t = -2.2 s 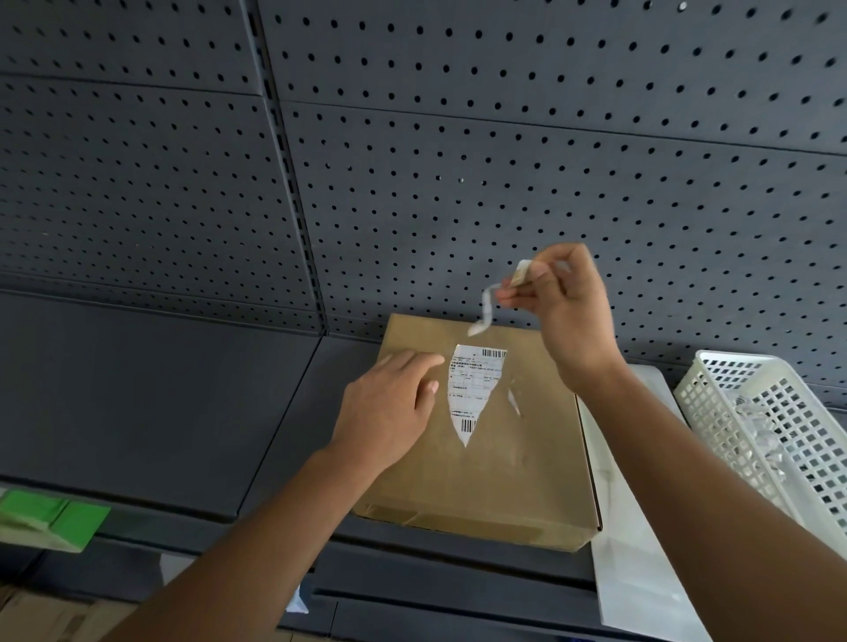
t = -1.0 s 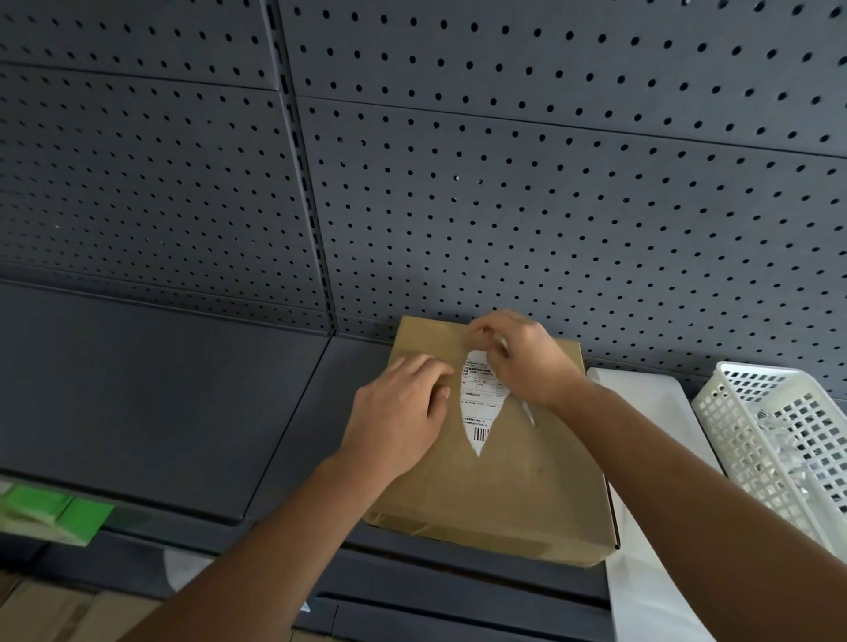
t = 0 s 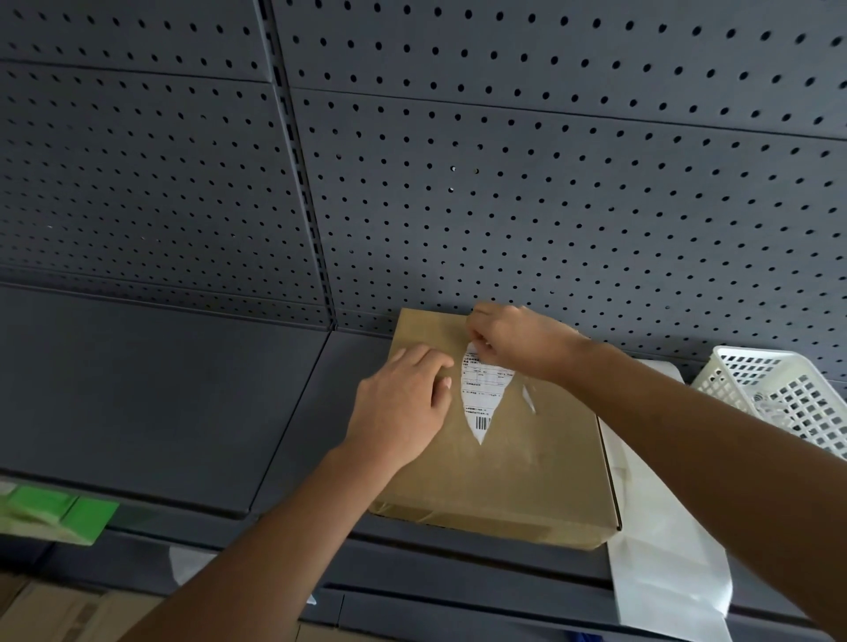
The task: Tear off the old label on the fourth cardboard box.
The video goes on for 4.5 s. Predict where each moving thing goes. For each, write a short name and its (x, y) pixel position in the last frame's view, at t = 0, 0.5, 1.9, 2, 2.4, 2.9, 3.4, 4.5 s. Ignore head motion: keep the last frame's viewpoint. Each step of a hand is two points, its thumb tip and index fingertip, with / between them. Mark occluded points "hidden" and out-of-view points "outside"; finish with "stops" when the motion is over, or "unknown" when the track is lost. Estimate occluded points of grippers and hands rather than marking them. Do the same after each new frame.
torn old shipping label: (483, 389) (484, 390) (516, 344) (584, 384) (549, 402) (572, 389) (742, 417) (783, 403)
left hand: (444, 372)/(449, 361) (444, 373)/(447, 363) (444, 375)/(442, 369) (448, 374)/(449, 370) (516, 380)/(512, 366) (564, 386)/(548, 377) (618, 396)/(630, 391) (515, 372)/(520, 362)
right hand: (478, 341)/(484, 344) (473, 339)/(473, 340) (572, 300)/(561, 311) (578, 306)/(553, 314) (537, 347)/(533, 350) (558, 394)/(544, 372) (756, 401)/(739, 394) (775, 401)/(762, 395)

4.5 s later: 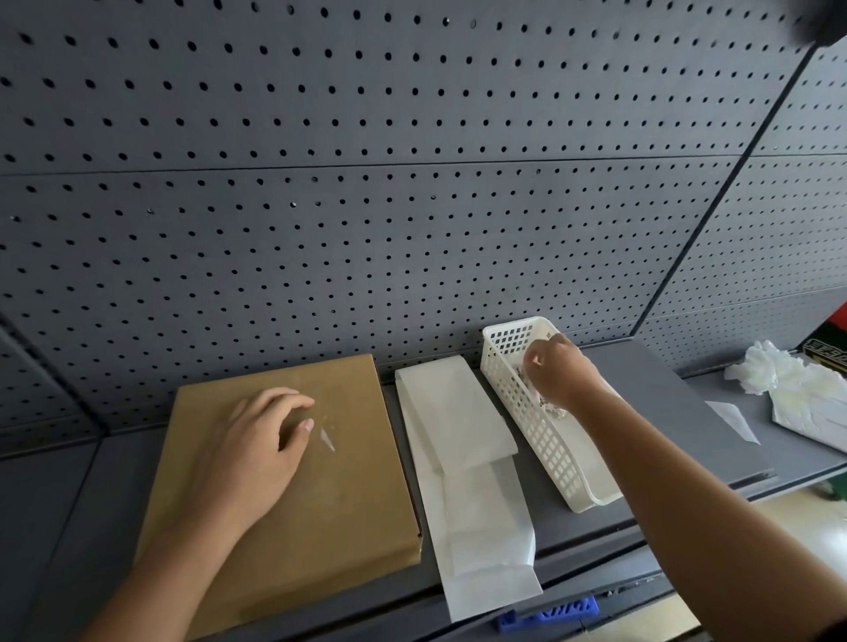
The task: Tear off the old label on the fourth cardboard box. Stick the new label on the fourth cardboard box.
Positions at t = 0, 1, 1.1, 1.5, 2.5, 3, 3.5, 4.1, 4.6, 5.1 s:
long white label backing strip: (468, 479) (470, 488) (476, 482) (477, 480) (464, 509) (467, 507) (472, 512) (483, 494) (479, 481) (478, 481)
new white shipping label: hidden hidden hidden hidden hidden hidden hidden (498, 356) (502, 303) (524, 261)
left hand: (305, 419)/(311, 406) (367, 425)/(380, 420) (384, 419)/(397, 421) (385, 330)/(423, 364) (440, 396)/(446, 377) (451, 410)/(455, 396) (451, 381)/(453, 383) (470, 412)/(467, 401) (465, 420)/(452, 406) (441, 418)/(432, 424)
right hand: (533, 363)/(527, 360) (460, 395)/(462, 357) (467, 374)/(460, 347) (484, 383)/(478, 365) (438, 372)/(441, 371) (459, 349)/(456, 357) (460, 390)/(470, 386) (502, 316)/(503, 320) (527, 252)/(523, 254) (572, 200)/(563, 205)

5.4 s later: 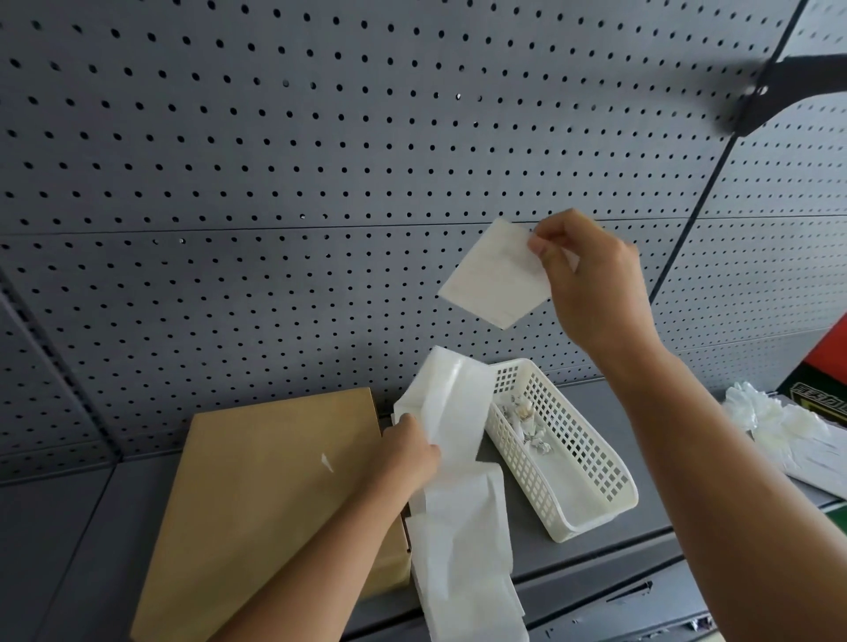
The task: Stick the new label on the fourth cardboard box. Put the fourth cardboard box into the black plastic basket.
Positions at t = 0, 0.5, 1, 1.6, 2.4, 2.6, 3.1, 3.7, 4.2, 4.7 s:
long white label backing strip: (459, 492) (433, 510) stops
new white shipping label: (503, 274) (382, 382) (302, 428) (283, 463) (292, 478) (293, 479) (287, 480) (290, 473) stops
left hand: (431, 445)/(414, 436) (348, 354)/(383, 370) (264, 419)/(285, 411) (242, 459)/(231, 444) (256, 471)/(233, 452) (259, 457)/(250, 422) (265, 460)/(258, 414) (268, 491)/(274, 442) (262, 510)/(263, 454) (265, 564)/(255, 492)
right hand: (539, 244)/(531, 245) (411, 393)/(402, 390) (344, 414)/(335, 415) (323, 447)/(317, 456) (332, 460)/(338, 450) (329, 441)/(329, 422) (291, 457)/(298, 415) (277, 492)/(275, 448) (291, 497)/(295, 448) (289, 568)/(306, 496)

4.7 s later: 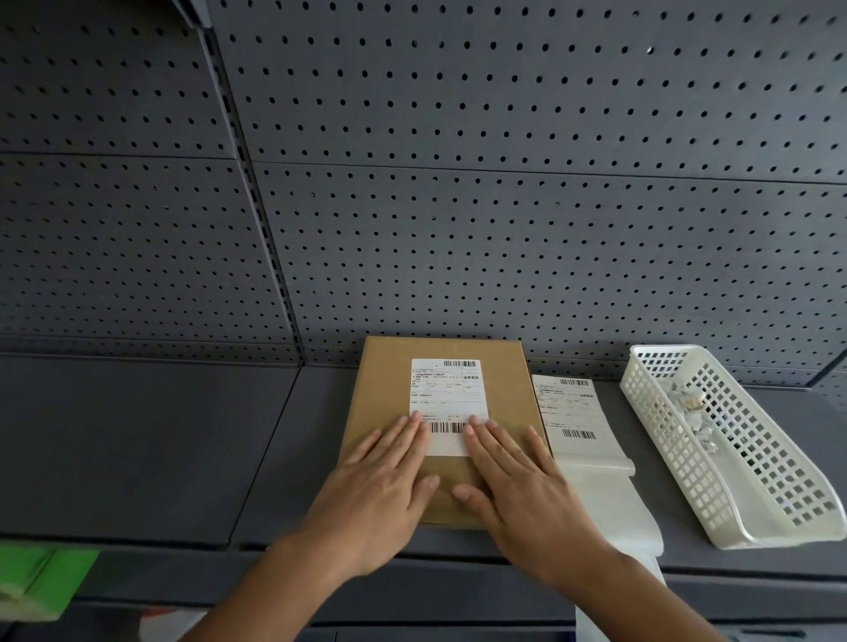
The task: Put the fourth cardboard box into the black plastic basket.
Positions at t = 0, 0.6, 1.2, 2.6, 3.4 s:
brown cardboard box: (445, 432) (447, 434) (596, 370) outside outside
left hand: (439, 473)/(430, 411) (388, 429)/(380, 409) (516, 360)/(513, 327) outside outside
right hand: (459, 483)/(467, 427) (512, 436)/(531, 411) (711, 410)/(742, 377) outside outside

